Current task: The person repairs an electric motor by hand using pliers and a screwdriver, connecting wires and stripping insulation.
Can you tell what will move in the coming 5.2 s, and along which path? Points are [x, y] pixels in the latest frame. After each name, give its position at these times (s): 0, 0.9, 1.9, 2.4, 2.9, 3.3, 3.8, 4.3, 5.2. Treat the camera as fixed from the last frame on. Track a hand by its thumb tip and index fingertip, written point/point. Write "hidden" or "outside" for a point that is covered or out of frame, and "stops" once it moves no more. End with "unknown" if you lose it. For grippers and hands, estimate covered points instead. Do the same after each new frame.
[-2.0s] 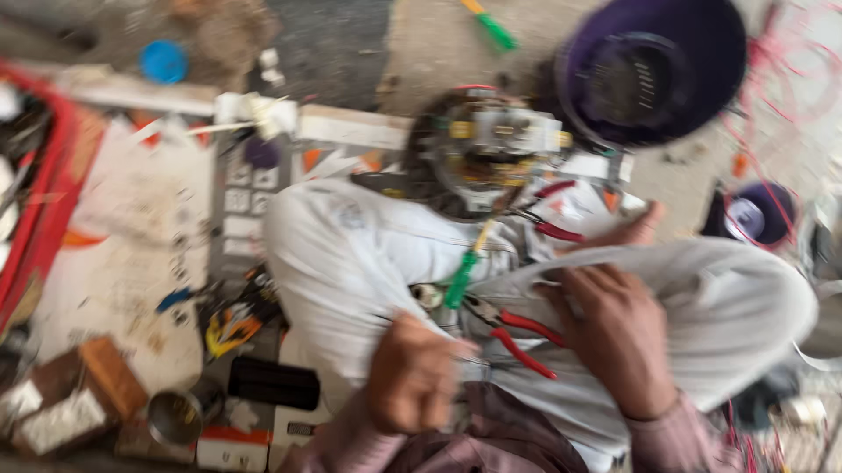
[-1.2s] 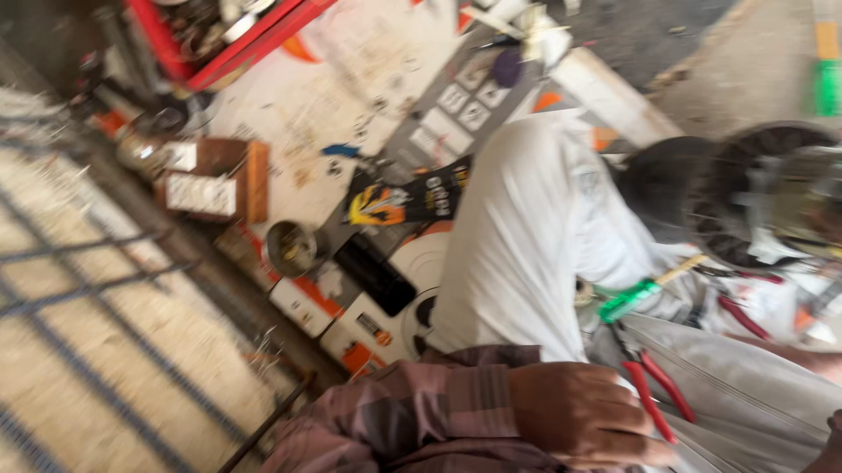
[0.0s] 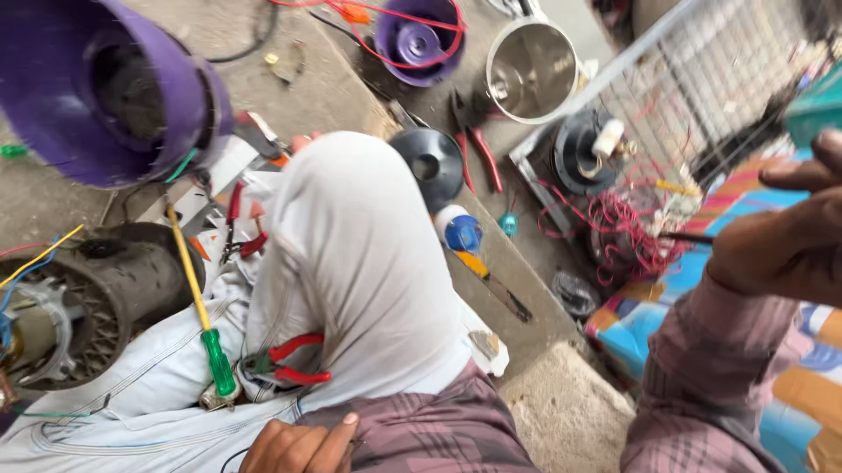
electric motor with round black base: [53, 315] [53, 315] [53, 315] [53, 340] [55, 338] [62, 334] [78, 324] [89, 322] [76, 330]
orange hacksaw blade: [492, 284] [492, 284] [519, 247] [532, 228] [24, 424] outside outside outside [16, 301]
small blue and white bottle: [459, 230] [470, 217] [496, 215] [496, 215] [496, 215] [496, 215] hidden hidden hidden
short thin black wire: [234, 457] outside outside outside hidden hidden hidden hidden hidden
left hand: [342, 425]/[347, 410] [299, 448]/[295, 429] outside [26, 405]/outside [41, 357]/outside [61, 338]/outside [79, 334]/outside [93, 339]/outside [73, 332]/outside
right hand: outside/[806, 155] [481, 244]/[466, 200] [498, 294]/[488, 270] [513, 217]/[503, 225] [55, 363]/[62, 306] [30, 340]/[27, 315] [55, 313]/[47, 298] [49, 330]/[60, 298] [77, 266]/[91, 230]

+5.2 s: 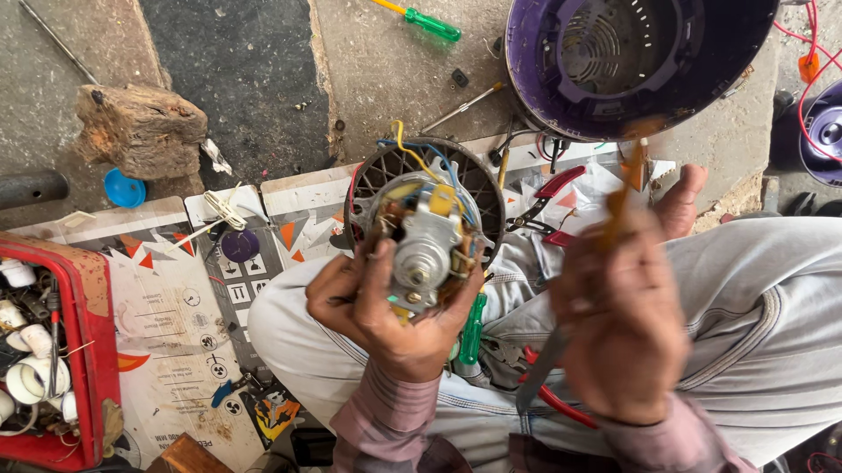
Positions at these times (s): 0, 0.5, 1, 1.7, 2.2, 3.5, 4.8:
electric motor with round black base: [422, 230] [426, 231] [424, 229] [418, 233] [419, 239] [419, 248] [428, 245]
orange hacksaw blade: [595, 263] [507, 281] [529, 279] [505, 280] [524, 254] [501, 319] [500, 285]
left hand: [478, 259]/[382, 247] [480, 261]/[379, 251] [478, 263]/[393, 254] [473, 263]/[386, 252] [475, 268]/[387, 254] [463, 275]/[396, 298] [479, 269]/[403, 294]
right hand: [628, 251]/[611, 202] [518, 276]/[495, 231] [546, 272]/[521, 235] [524, 276]/[504, 234] [516, 253]/[530, 195] [524, 333]/[494, 255] [520, 289]/[498, 251]

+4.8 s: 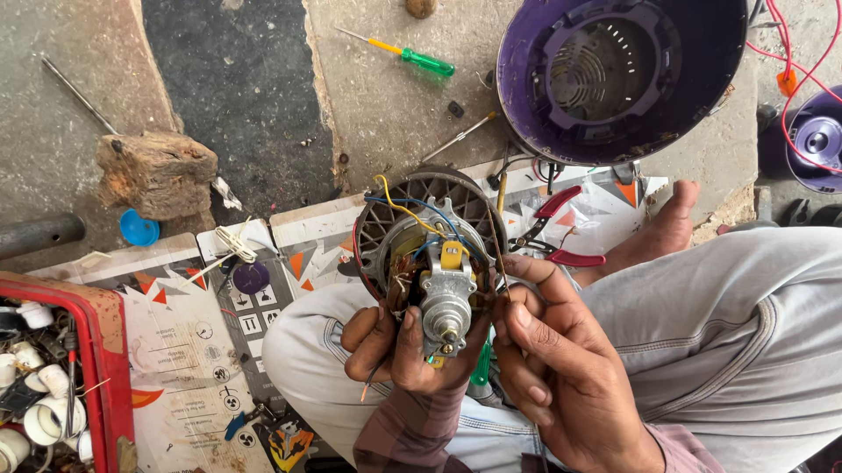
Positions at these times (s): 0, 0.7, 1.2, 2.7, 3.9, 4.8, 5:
electric motor with round black base: [435, 265] [436, 261] [428, 263] [414, 271] [406, 266] stops
orange hacksaw blade: [507, 302] [581, 383] [502, 305] [675, 235] [510, 279] [536, 262] [536, 257]
short thin black wire: [371, 376] [363, 374] [358, 372] hidden [312, 322] [306, 324] [305, 324]
left hand: [485, 287]/[413, 314] [486, 282]/[421, 305] [482, 292]/[396, 307] [475, 294]/[368, 298] [461, 300]/[365, 276] [466, 302]/[356, 279] [470, 307]/[360, 276]
right hand: [527, 307]/[503, 268] [631, 286]/[608, 252] [522, 313]/[497, 258] [689, 232]/[705, 189] [471, 299]/[479, 261] [500, 303]/[479, 284] [503, 295]/[468, 291]

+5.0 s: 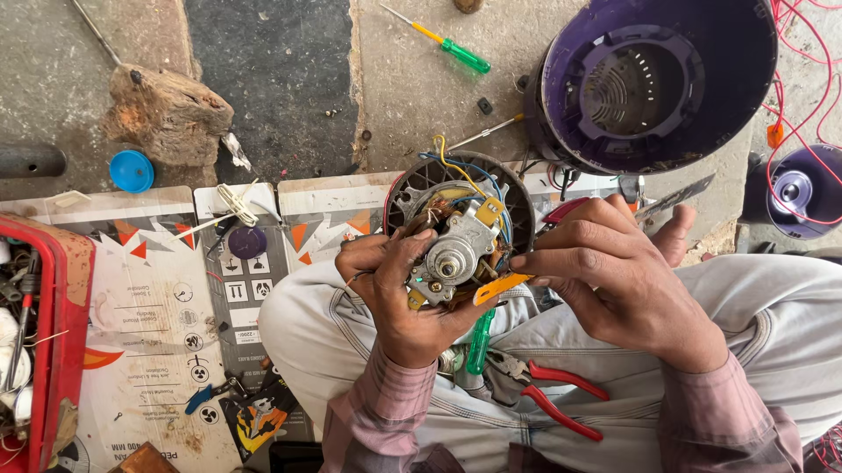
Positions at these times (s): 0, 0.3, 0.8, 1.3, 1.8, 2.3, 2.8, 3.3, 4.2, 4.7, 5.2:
electric motor with round black base: [457, 234] [456, 235] [453, 236] [456, 233] [458, 225] [456, 225] [430, 236] stops
orange hacksaw blade: [592, 242] [591, 238] [591, 242] [595, 242] [561, 236] [666, 241] [609, 237] [579, 219] stops
short thin black wire: [353, 277] [352, 279] hidden hidden hidden hidden hidden hidden hidden [407, 424] [451, 447]
left hand: [509, 287]/[421, 236] [507, 286]/[419, 239] [492, 284]/[427, 240] [495, 275]/[419, 228] [504, 269]/[417, 222] [499, 269]/[418, 226] [492, 343]/[329, 316] [467, 428]/[417, 361] [441, 421]/[438, 411] [427, 412]/[416, 406] [454, 438]/[449, 434]
right hand: [546, 278]/[523, 265] [551, 281]/[523, 268] [561, 285]/[538, 275] [548, 276]/[590, 229] [512, 262]/[540, 227] [623, 264]/[656, 232] [550, 275]/[552, 263] [622, 355]/[625, 370] [763, 336]/[759, 336] [628, 223]/[615, 205] [567, 242]/[573, 238]

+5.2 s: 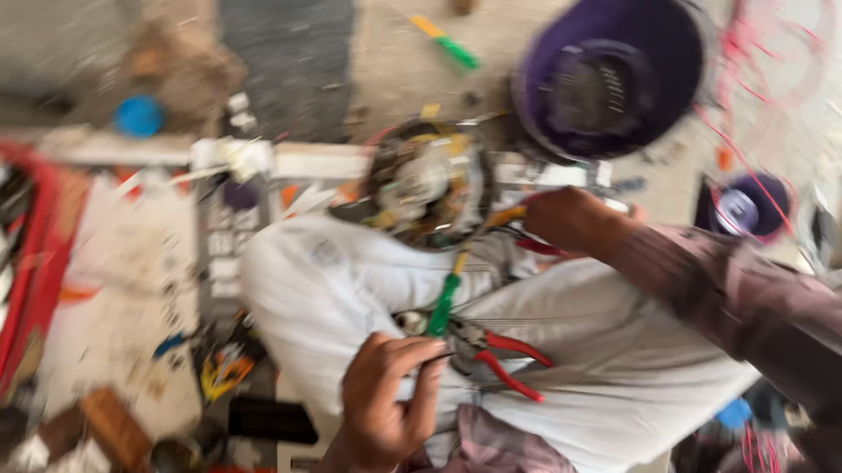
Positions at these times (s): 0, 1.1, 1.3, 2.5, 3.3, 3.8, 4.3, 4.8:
short thin black wire: [434, 357] [455, 430] [460, 422] [472, 451] [448, 453] [469, 437] [470, 430] [466, 431]
small flat scraping blade: hidden hidden hidden [505, 421] [532, 399] [546, 390] [543, 407] [534, 408]
left hand: [437, 353]/[434, 343] [475, 420]/[474, 406] [490, 433]/[488, 412] [493, 426]/[493, 416] [453, 434]/[446, 385] [456, 420]/[464, 386] [449, 416]/[460, 375] [448, 409]/[459, 376]
right hand: [547, 234]/[552, 231] [491, 434]/[508, 395] [509, 412]/[510, 392] [516, 433]/[524, 424] [536, 408]/[534, 392] [558, 398]/[552, 381] [548, 419]/[555, 397] [539, 423]/[545, 398]

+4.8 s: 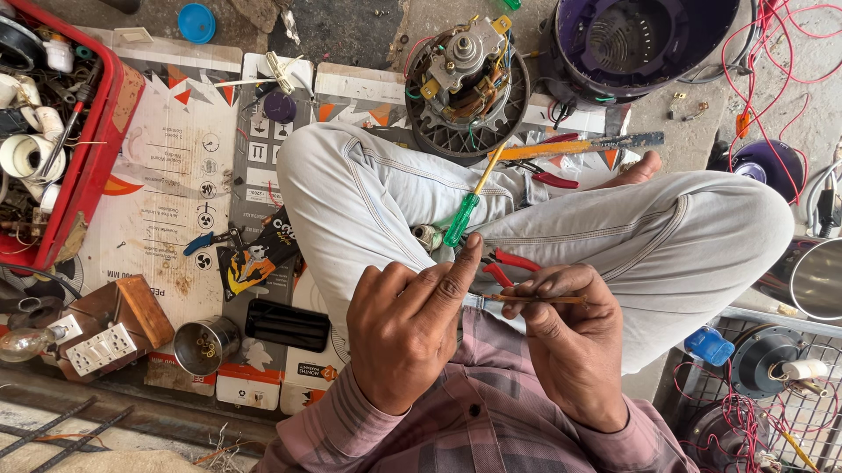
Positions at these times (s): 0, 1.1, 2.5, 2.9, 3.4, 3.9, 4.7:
short thin black wire: [474, 296] [491, 290] [490, 264] [489, 243] [500, 162] hidden hidden
small flat scraping blade: [537, 300] [536, 302] [501, 267] [524, 253] [519, 157] hidden hidden
left hand: [457, 282]/[476, 238] [468, 295]/[484, 266] [487, 279]/[473, 248] [491, 256]/[489, 222] [492, 174]/[483, 138] [482, 107]/[487, 90] [492, 111]/[492, 113]
right hand: [540, 311]/[549, 293] [521, 307]/[537, 294] [528, 277]/[535, 263] [500, 255]/[507, 242] [524, 166]/[538, 148] [546, 84]/[551, 63] [529, 94]/[523, 74]

